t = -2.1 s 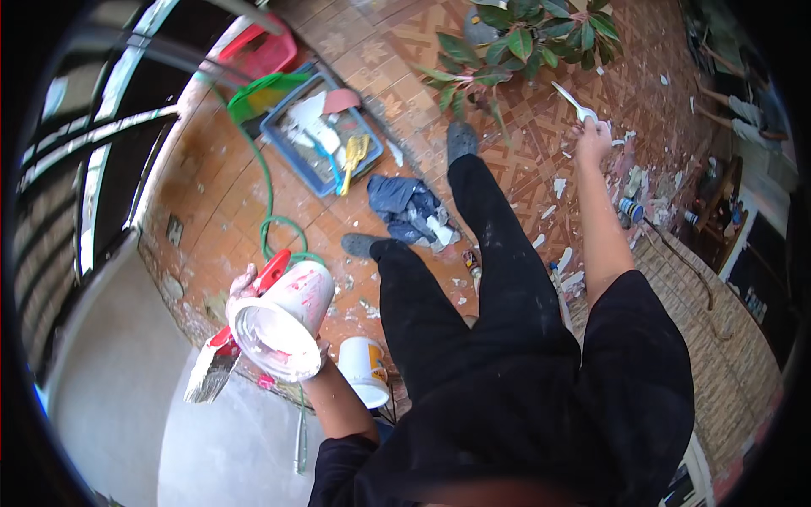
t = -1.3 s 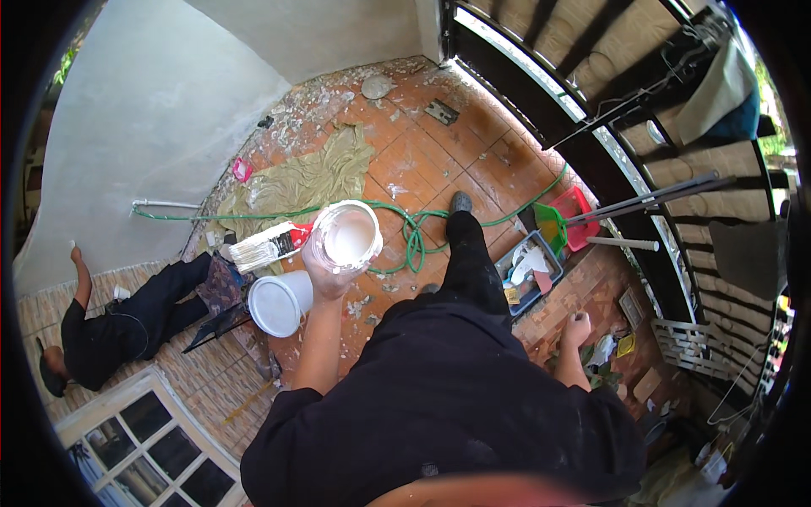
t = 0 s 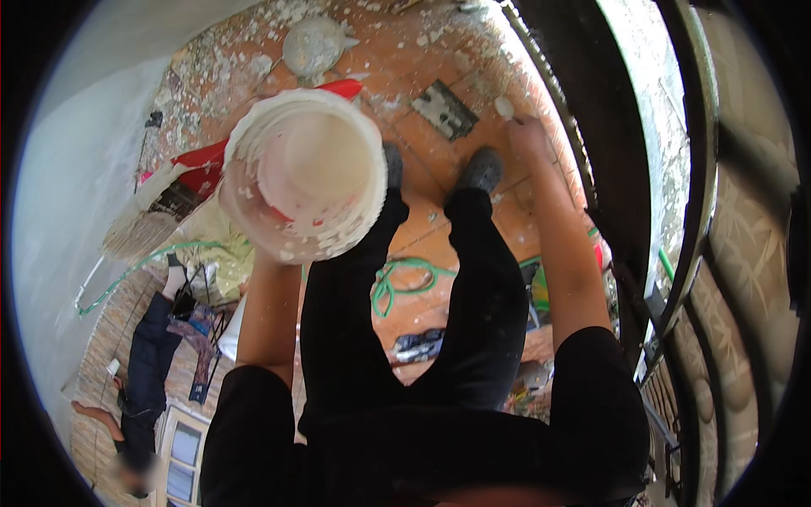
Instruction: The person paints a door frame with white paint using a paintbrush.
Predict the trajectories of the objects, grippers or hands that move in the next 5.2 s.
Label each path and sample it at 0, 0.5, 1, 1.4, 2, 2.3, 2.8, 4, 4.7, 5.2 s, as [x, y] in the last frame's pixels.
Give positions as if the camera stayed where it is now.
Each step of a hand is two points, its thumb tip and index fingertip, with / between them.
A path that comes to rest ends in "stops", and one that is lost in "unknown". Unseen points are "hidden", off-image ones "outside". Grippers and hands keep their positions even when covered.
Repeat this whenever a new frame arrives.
white plastic paint cup: [305, 175] [390, 67] [441, 40] [430, 34] [394, 46] [416, 52] [415, 58] [412, 65] stops
red-handled paintbrush: [188, 180] [289, 57] [358, 25] [342, 21] [304, 50] [327, 46] [314, 55] [342, 64] stops
small paint-covered spoon: [507, 113] [495, 42] [479, 11] [508, 12] outside outside [500, 5] outside outside outside
left hand: [310, 176]/[236, 134] [430, 111]/[364, 18] [472, 80]/outside [460, 73]/outside [424, 89]/[383, 5] [448, 94]/[412, 12] [437, 99]/[405, 13] [443, 108]/[392, 19] [444, 111]/[394, 19] [446, 112]/[399, 20]
right hand: [505, 120]/[507, 122] [496, 46]/[493, 50] [486, 6]/[484, 4] [508, 15]/[504, 15] outside outside outside outside stops

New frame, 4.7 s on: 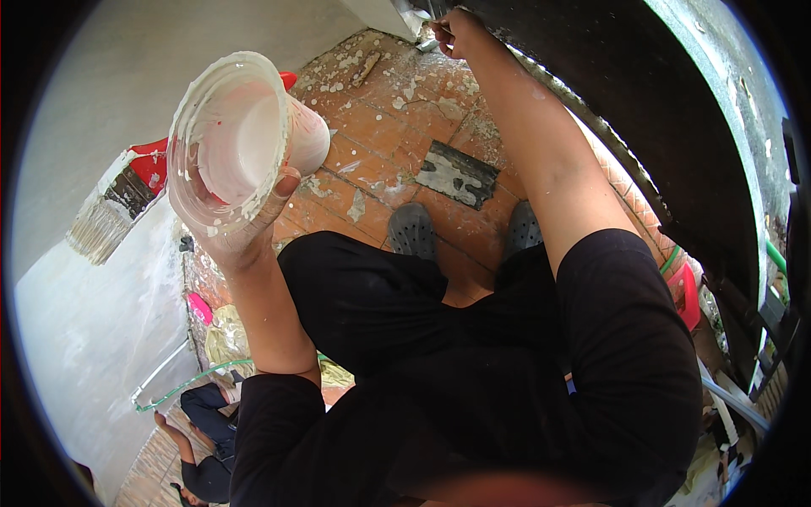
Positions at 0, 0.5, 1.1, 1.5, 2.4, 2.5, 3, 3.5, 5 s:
white plastic paint cup: [241, 139] [247, 135] [243, 146] [241, 149] [239, 161] [237, 161] stops
red-handled paintbrush: [130, 190] [132, 186] [132, 198] [129, 198] [125, 221] [125, 221] stops
small paint-covered spoon: [435, 27] [437, 24] [446, 33] [433, 20] [424, 12] [424, 11] [425, 17] [421, 16] [474, 82]
left hand: [301, 177]/[214, 93] [308, 176]/[219, 90] [307, 177]/[218, 99] [304, 184]/[214, 107] [302, 196]/[212, 115] [302, 198]/[211, 117] [306, 206]/[216, 116] [300, 204]/[208, 125] [299, 200]/[214, 113]
right hand: [441, 20]/[433, 21] [442, 21]/[435, 25] [450, 34]/[443, 36] [441, 18]/[432, 19] [439, 9]/[431, 11] [440, 7]/[431, 9] [449, 19]/[432, 19] [439, 10]/[423, 11] [474, 68]/[481, 71]

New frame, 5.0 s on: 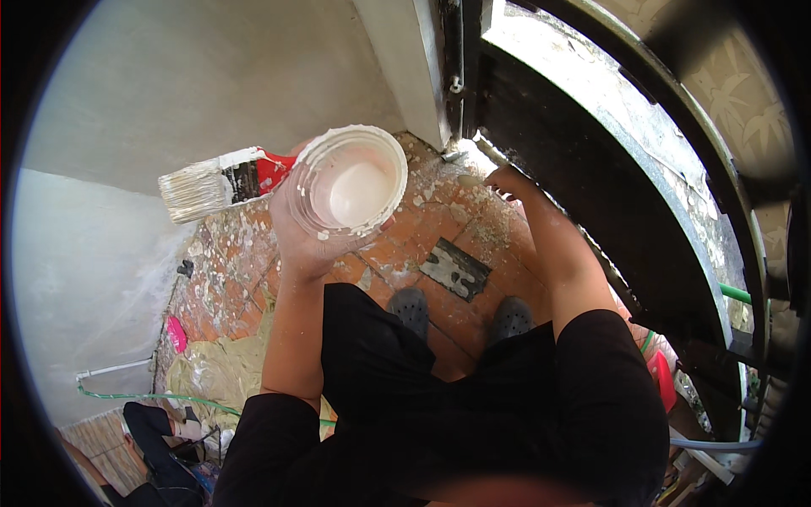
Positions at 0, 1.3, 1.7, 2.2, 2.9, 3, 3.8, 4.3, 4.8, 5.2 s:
white plastic paint cup: [351, 181] [356, 175] [358, 173] [404, 207] [404, 208] [394, 193] [383, 188] [381, 190] [377, 195] [372, 188]
red-handled paintbrush: [243, 180] [257, 159] [259, 152] [312, 156] [318, 152] [312, 146] [397, 35] [510, 62] [521, 64] [517, 68]
small paint-covered spoon: [485, 189] [498, 213] [492, 228] stops
left hand: [389, 218]/[347, 146] [385, 199]/[344, 134] [383, 200]/[339, 133] [412, 251]/[403, 172] [410, 251]/[404, 174] [404, 242]/[396, 160] [395, 237]/[383, 159] [393, 238]/[381, 160] [383, 240]/[372, 162] [389, 231]/[364, 150]
right hand: [483, 182]/[488, 185] [520, 225]/[518, 221] [524, 230]/[526, 227] [422, 110]/[417, 126] [415, 173]/[391, 166] [402, 146]/[381, 143] [494, 17]/[472, 23] outside outside outside

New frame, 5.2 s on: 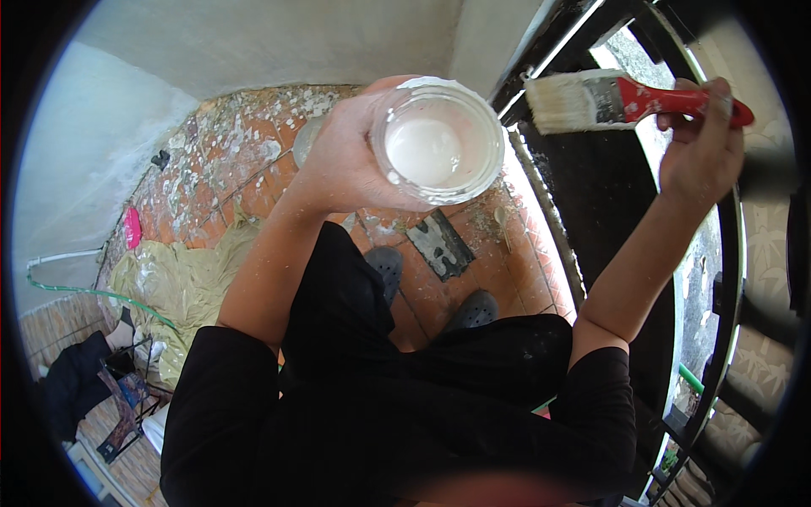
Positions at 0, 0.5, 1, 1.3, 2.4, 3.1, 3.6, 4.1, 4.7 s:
white plastic paint cup: [437, 142] [458, 155] [461, 156] [455, 152] [445, 141] [430, 125] [419, 113] [393, 72] [398, 76]
red-handled paintbrush: [627, 101] [587, 121] [531, 127] [512, 118] [542, 105] [549, 110] [593, 73] [604, 81] [645, 20]
left hand: [438, 198]/[443, 96] [464, 197]/[464, 120] [470, 198]/[466, 121] [467, 193]/[463, 117] [461, 183]/[454, 110] [438, 162]/[438, 101] [434, 152]/[422, 92] [428, 102]/[403, 62] [426, 104]/[410, 59]
right hand: [725, 93]/[704, 77] [732, 112]/[683, 75] [615, 82]/[589, 57] [574, 76]/[561, 53] [650, 66]/[619, 48] [651, 97]/[623, 68] [707, 81]/[673, 65] [677, 124]/[658, 108] [693, 108]/[674, 83]

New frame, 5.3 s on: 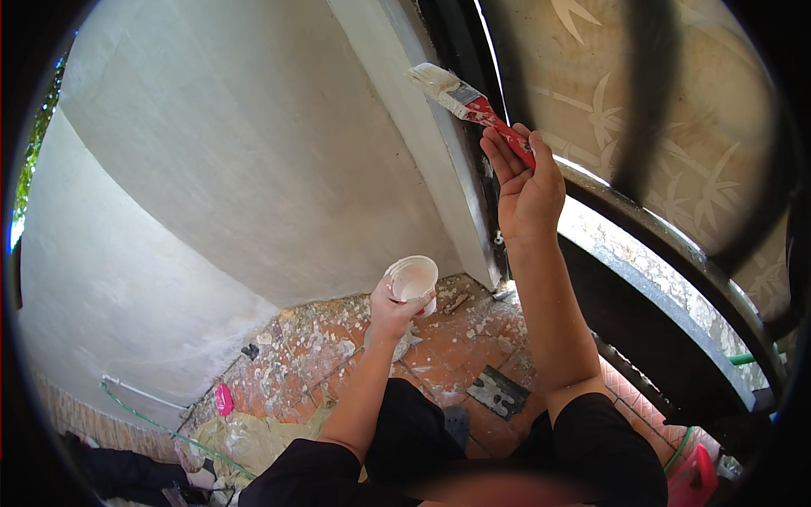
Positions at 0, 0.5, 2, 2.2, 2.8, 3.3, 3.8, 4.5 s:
red-handled paintbrush: [474, 109] [477, 113] [488, 126] [500, 129] [489, 128] [503, 144] [530, 127] [490, 125]
right hand: [540, 132]/[518, 130] [536, 140]/[514, 137] [543, 138]/[523, 138] [557, 138]/[538, 138] [545, 139]/[524, 139] [553, 143]/[538, 144] [598, 134]/[581, 128] [553, 141]/[526, 139]

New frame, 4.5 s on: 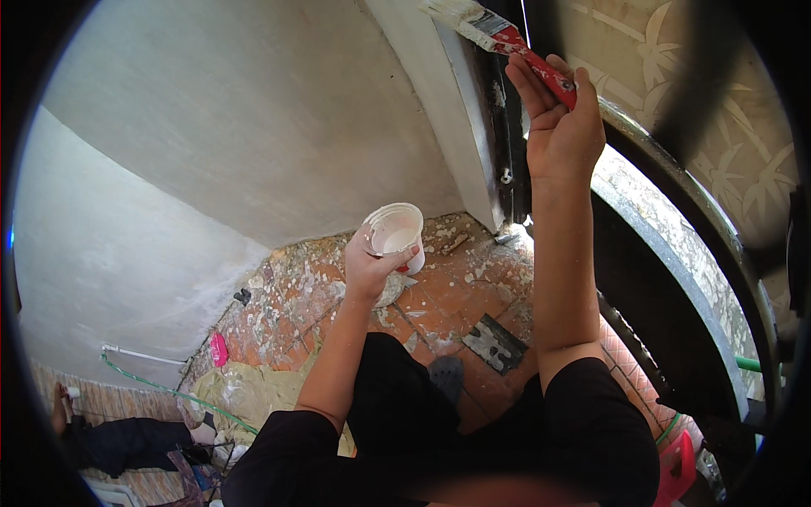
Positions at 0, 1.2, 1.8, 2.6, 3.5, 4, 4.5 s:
white plastic paint cup: [395, 234] [417, 231] [391, 234] [419, 230] [444, 240] [431, 237] [422, 224]
red-handled paintbrush: [507, 42] [519, 111] [520, 67] [525, 123] [490, 154] [481, 144] outside
left hand: [415, 249]/[400, 218] [438, 248]/[423, 215] [413, 248]/[395, 217] [440, 248]/[424, 216] [457, 259]/[447, 228] [448, 255]/[436, 224] [442, 241]/[428, 211]
right hand: [586, 71]/[551, 63] [581, 109]/[554, 115] [590, 83]/[564, 81] [563, 98]/[545, 106] [522, 78]/[523, 119] [521, 77]/[512, 107] outside

